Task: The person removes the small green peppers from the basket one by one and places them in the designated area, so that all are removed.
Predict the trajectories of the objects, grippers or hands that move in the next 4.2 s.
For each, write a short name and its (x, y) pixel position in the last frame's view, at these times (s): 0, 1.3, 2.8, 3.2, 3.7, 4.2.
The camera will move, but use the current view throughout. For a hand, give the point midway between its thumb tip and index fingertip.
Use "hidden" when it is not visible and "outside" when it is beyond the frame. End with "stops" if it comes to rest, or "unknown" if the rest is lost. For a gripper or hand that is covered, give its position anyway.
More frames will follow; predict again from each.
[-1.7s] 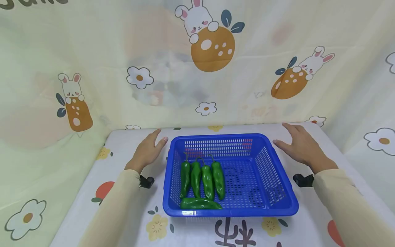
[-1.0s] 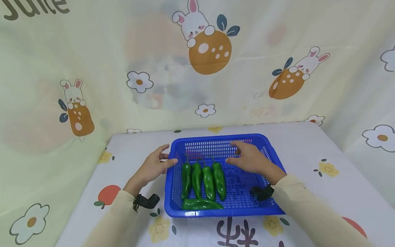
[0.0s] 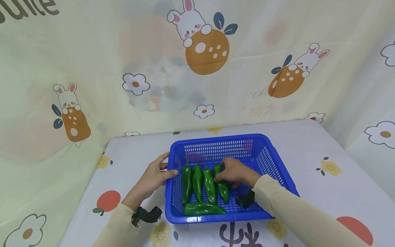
green pepper: (222, 185) (237, 169) (285, 145) (290, 150) (289, 156) (290, 160)
right hand: (224, 171) (236, 155) (285, 134) (291, 138) (290, 145) (291, 150)

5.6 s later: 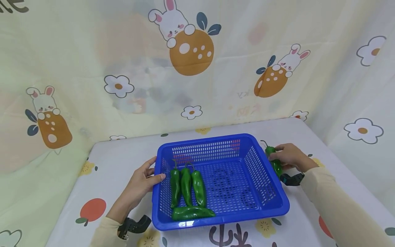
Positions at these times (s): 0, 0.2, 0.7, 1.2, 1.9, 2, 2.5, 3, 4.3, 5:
green pepper: (199, 189) (199, 189) (199, 189) (199, 189) (199, 189) (199, 189) (199, 189) (205, 188) (229, 163) (249, 152)
right hand: (278, 153) (278, 152) (273, 137) (242, 135) (207, 164) (205, 166) (202, 175) (204, 175) (226, 149) (246, 139)

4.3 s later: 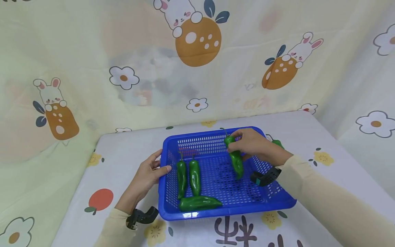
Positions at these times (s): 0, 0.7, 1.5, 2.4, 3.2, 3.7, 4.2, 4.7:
green pepper: (235, 157) (256, 146) (283, 138) (293, 144) (294, 153) (293, 153) stops
right hand: (233, 143) (253, 133) (280, 127) (293, 133) (295, 142) (295, 144) (295, 143) (294, 136)

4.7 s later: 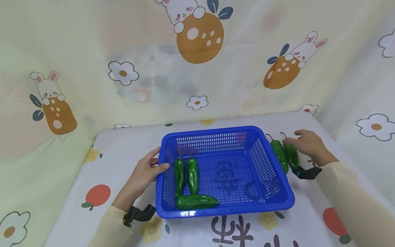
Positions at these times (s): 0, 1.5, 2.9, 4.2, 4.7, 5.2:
green pepper: (197, 202) (197, 202) (201, 193) (254, 156) (274, 146) (291, 139)
right hand: (294, 136) (203, 183) (208, 191) (258, 154) (276, 142) (294, 137)

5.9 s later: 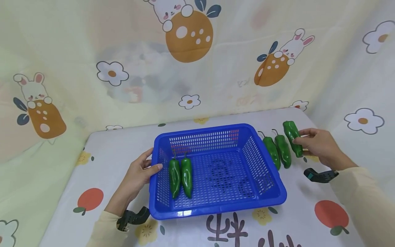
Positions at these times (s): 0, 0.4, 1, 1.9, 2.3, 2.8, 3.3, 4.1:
green pepper: (294, 138) (297, 141) (295, 145) (292, 146) (288, 147) stops
right hand: (299, 135) (302, 138) (301, 144) (302, 142) (300, 136) (278, 125) (233, 131) (194, 156)

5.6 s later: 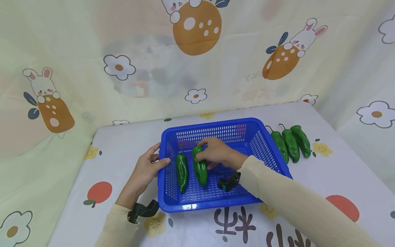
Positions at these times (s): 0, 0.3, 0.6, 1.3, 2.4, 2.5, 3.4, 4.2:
green pepper: (200, 166) (207, 161) (217, 157) (244, 153) (279, 154) (281, 154) (299, 164) (299, 177)
right hand: (203, 153) (210, 147) (221, 142) (245, 137) (280, 136) (284, 136) (301, 146) (300, 160)

